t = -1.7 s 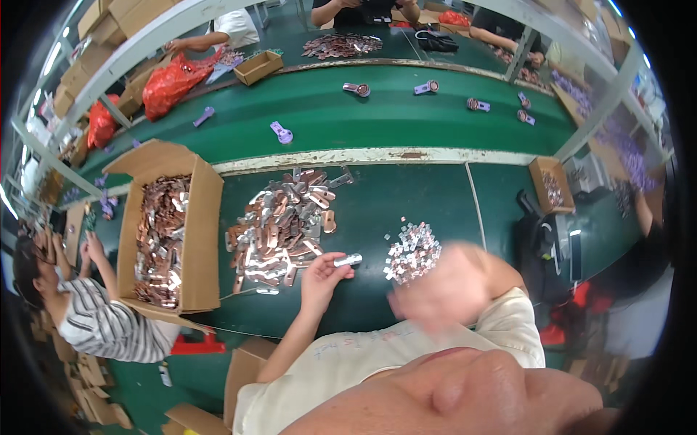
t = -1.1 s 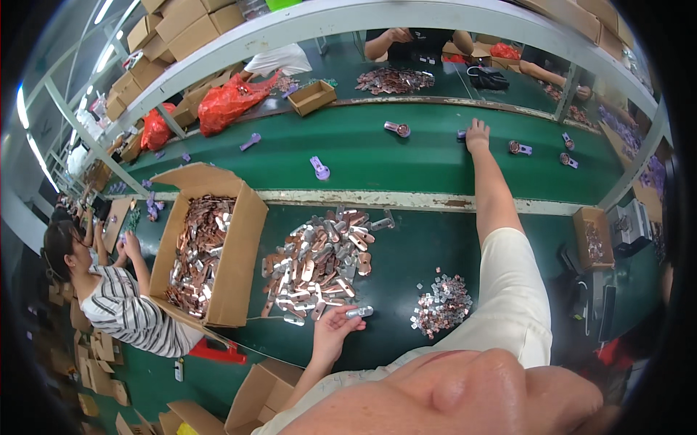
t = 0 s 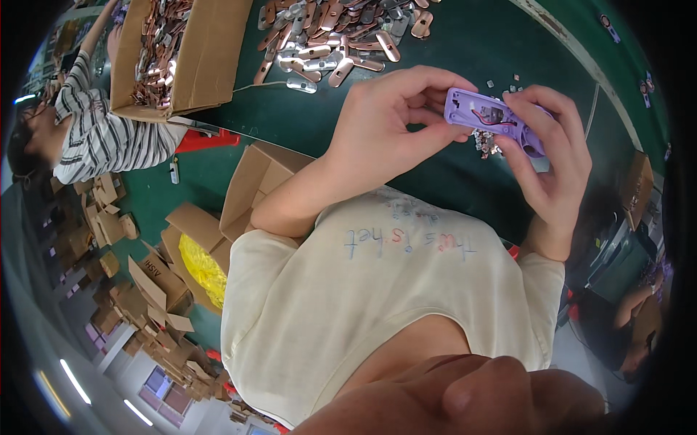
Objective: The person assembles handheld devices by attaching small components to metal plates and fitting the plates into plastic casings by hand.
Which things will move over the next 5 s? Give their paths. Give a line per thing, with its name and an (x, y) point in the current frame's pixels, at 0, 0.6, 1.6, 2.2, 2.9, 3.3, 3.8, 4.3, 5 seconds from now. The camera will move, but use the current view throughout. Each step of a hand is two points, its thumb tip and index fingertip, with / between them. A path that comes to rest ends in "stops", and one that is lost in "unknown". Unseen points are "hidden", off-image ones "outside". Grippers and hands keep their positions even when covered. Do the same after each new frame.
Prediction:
purple plastic casing: (495, 119) (502, 102) hidden hidden hidden hidden hidden hidden hidden
oblong metal plate: hidden hidden hidden (458, 63) (477, 90) (472, 95) (472, 84) (435, 63) (473, 76)
small square metal button: hidden hidden hidden (513, 66) (497, 96) (481, 103) (480, 92) (441, 65) hidden
left hand: (457, 128)/(467, 83) (460, 107)/(463, 82) (413, 35)/(411, 26) (450, 69)/(453, 51) (469, 94)/(473, 76) (467, 90)/(468, 84) (462, 85)/(473, 69) (418, 71)/(416, 48) (463, 91)/(465, 57)
right hand: (502, 138)/(512, 103) (487, 125)/(500, 96) (511, 20)/(514, 16) (515, 73)/(509, 58) (515, 113)/(516, 97) (498, 133)/(497, 111) (487, 123)/(491, 102) unknown

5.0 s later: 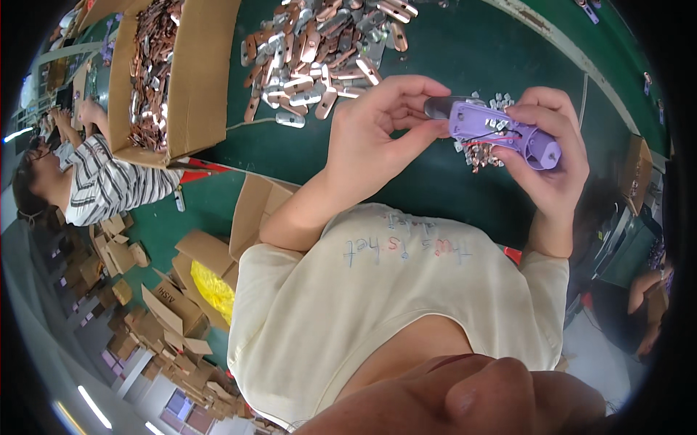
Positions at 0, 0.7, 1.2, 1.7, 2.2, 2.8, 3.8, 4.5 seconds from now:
purple plastic casing: (503, 132) (479, 147) (478, 137) (444, 82) hidden hidden hidden hidden
oblong metal plate: (449, 108) (467, 141) (461, 132) hidden hidden hidden hidden hidden
oblong metal plate: hidden hidden hidden hidden (409, 79) (417, 80) (463, 115) (423, 90)
small square metal button: hidden hidden hidden hidden hidden hidden (473, 125) (427, 89)
left hand: (441, 124)/(440, 89) (437, 161)/(442, 117) (433, 144)/(439, 114) (417, 113)/(394, 85) (414, 133)/(417, 105) (417, 89)/(412, 74) (451, 125)/(450, 106) (419, 106)/(416, 83)
right hand: (495, 150)/(514, 112) (479, 164)/(491, 125) (468, 149)/(479, 116) (446, 80)/(453, 63) (486, 44)/(483, 33) (474, 95)/(481, 90) (484, 137)/(486, 119) (461, 56)/(452, 42)

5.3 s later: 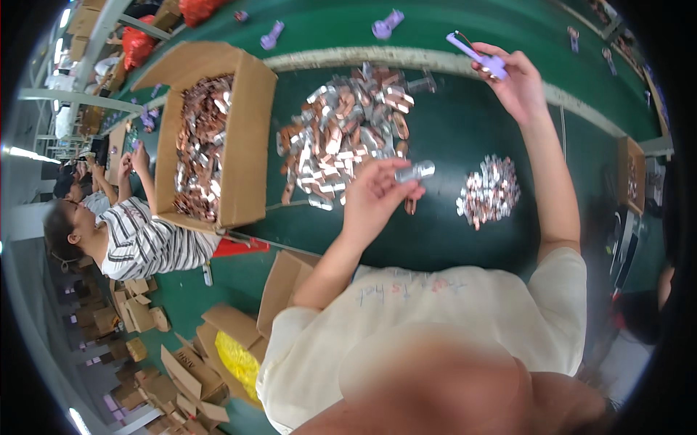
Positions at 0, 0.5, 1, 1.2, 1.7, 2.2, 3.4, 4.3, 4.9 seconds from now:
purple plastic casing: (479, 57) (497, 173) (471, 210) (472, 210) (474, 200) (442, 134) hidden hidden hidden
oblong metal plate: (414, 172) (449, 189) (462, 208) (463, 208) (463, 199) hidden hidden hidden hidden
oblong metal plate: hidden hidden hidden hidden hidden hidden (426, 187) (403, 187) (435, 178)
small square metal button: (417, 172) (453, 188) hidden hidden hidden hidden hidden hidden hidden
left hand: (410, 183)/(406, 163) (443, 204)/(440, 175) (447, 223)/(446, 189) (448, 224)/(449, 190) (442, 205)/(437, 190) (420, 182)/(407, 175) (426, 196)/(428, 178) (403, 189)/(395, 184) (434, 187)/(428, 178)
right hand: (500, 51)/(478, 45) (528, 198)/(498, 165) (472, 222)/(481, 191) (475, 220)/(482, 193) (467, 213)/(473, 189) (443, 133)/(450, 123) (471, 187)/(474, 178) (438, 154)/(438, 146) (455, 184)/(453, 171)

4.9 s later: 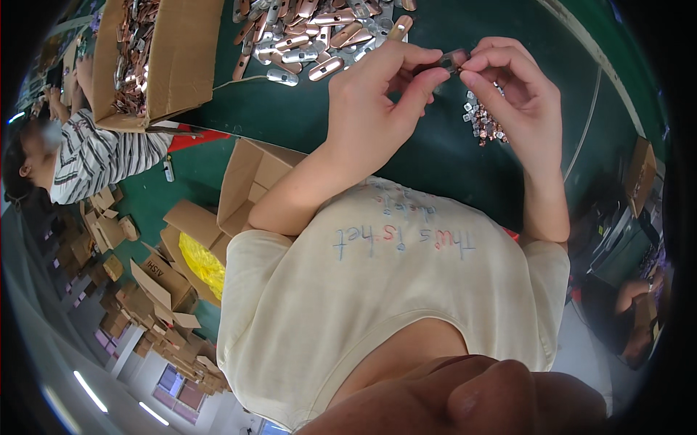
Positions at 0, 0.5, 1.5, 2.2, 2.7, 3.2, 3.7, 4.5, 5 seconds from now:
purple plastic casing: hidden hidden hidden (540, 80) (539, 61) (537, 98) (483, 124) (480, 121) (455, 23)
oblong metal plate: (441, 63) (446, 83) (391, 69) (440, 82) (417, 82) (445, 91) (472, 120) (467, 116) hidden
small square metal button: (458, 70) (451, 81) (397, 70) (447, 84) (423, 82) (451, 91) hidden hidden hidden
left hand: (438, 75)/(431, 61) (437, 96)/(442, 71) (393, 89)/(391, 59) (430, 96)/(435, 64) (413, 97)/(415, 64) (435, 110)/(444, 72) (439, 131)/(459, 92) (445, 116)/(448, 99) (416, 80)/(399, 64)

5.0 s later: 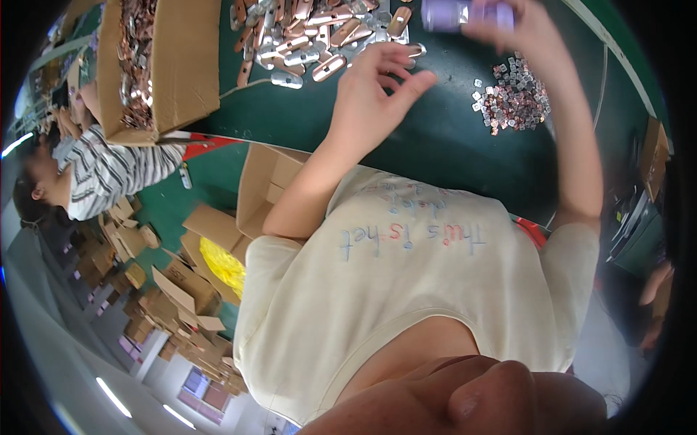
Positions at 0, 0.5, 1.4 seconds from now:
oblong metal plate: (407, 51) (415, 50) (443, 60)
left hand: (431, 76)/(413, 59) (406, 58)/(407, 49) (440, 69)/(441, 44)
right hand: (485, 23)/(491, 14) (497, 41)/(500, 31) (503, 93)/(495, 73)

